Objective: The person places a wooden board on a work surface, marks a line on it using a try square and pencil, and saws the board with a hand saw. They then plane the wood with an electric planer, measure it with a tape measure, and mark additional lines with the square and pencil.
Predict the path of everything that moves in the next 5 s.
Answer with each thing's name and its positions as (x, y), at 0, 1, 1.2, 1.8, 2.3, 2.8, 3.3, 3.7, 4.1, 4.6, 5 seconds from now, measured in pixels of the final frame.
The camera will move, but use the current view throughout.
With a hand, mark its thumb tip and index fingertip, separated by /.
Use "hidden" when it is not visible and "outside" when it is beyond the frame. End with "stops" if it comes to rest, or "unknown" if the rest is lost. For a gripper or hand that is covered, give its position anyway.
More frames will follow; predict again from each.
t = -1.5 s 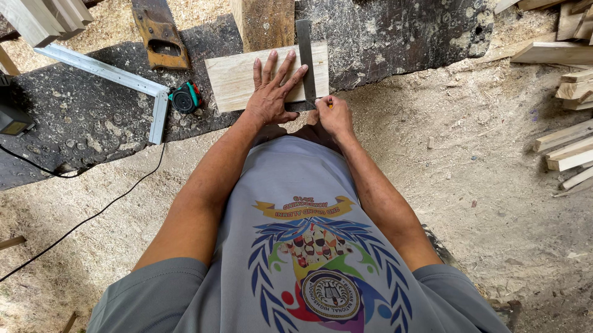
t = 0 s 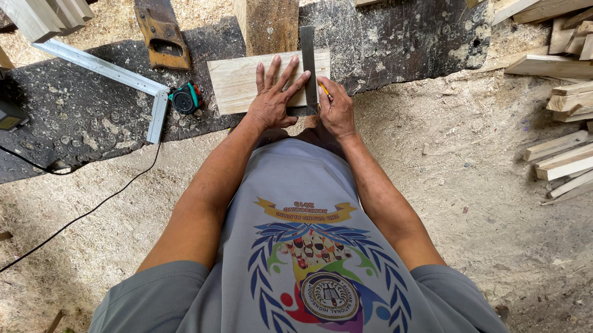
pale wooden board: (269, 81) (270, 81) (269, 81) (267, 77) (275, 66) (276, 66) (271, 63) stops
dark try square: (309, 78) (310, 78) (310, 77) (312, 77) (332, 76) (346, 77) (316, 88) stops
yellow pencil: (325, 91) (323, 110) (321, 111) (329, 101) (337, 106) hidden hidden hidden (338, 90) (330, 92) (329, 92)
left hand: (296, 123)/(309, 73) (296, 122)/(310, 73) (296, 122)/(309, 72) (287, 103)/(311, 65) (289, 106)/(315, 56) (292, 84)/(295, 67) (295, 81)/(303, 43) (303, 55)/(296, 49) (316, 66)/(293, 51) stops
right hand: (321, 89)/(319, 76) (324, 110)/(321, 98) (324, 120)/(326, 122) (313, 93)/(321, 95) (326, 94)/(329, 104) (360, 92)/(360, 83) (322, 71)/(320, 78) (347, 77)/(336, 80) (333, 85)/(338, 73) (325, 87)/(330, 72) (324, 85)/(328, 71)

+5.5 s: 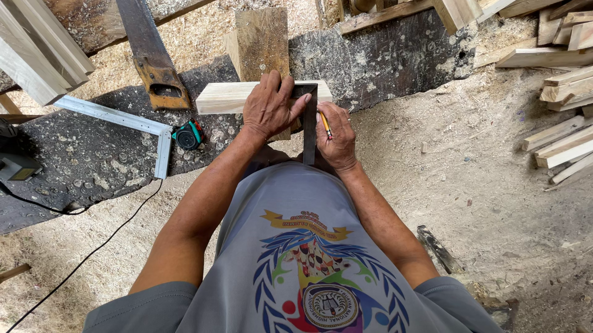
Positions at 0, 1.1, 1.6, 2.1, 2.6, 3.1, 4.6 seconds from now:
pale wooden board: (264, 97) (263, 92) (264, 83) (264, 83) (264, 83) (264, 83) (427, 48)
dark try square: (309, 114) (311, 107) (274, 90) (213, 139) (192, 129) (143, 134) hidden
yellow pencil: (325, 124) (329, 128) (308, 122) hidden hidden hidden hidden
hand saw with wooden handle: (151, 52) (151, 52) (151, 52) (151, 52) (86, 89) (61, 76) outside
left hand: (309, 97)/(287, 88) (309, 84)/(285, 73) (261, 71)/(238, 66) (179, 124)/(180, 131) (152, 137)/(162, 141) (167, 131)/(137, 121) (436, 55)/(454, 25)
right hand: (319, 117)/(320, 105) (322, 122)/(324, 110) (296, 116)/(296, 108) (242, 131)/(231, 112) (179, 99)/(162, 80) (150, 65)/(147, 48) (539, 152)/(554, 135)

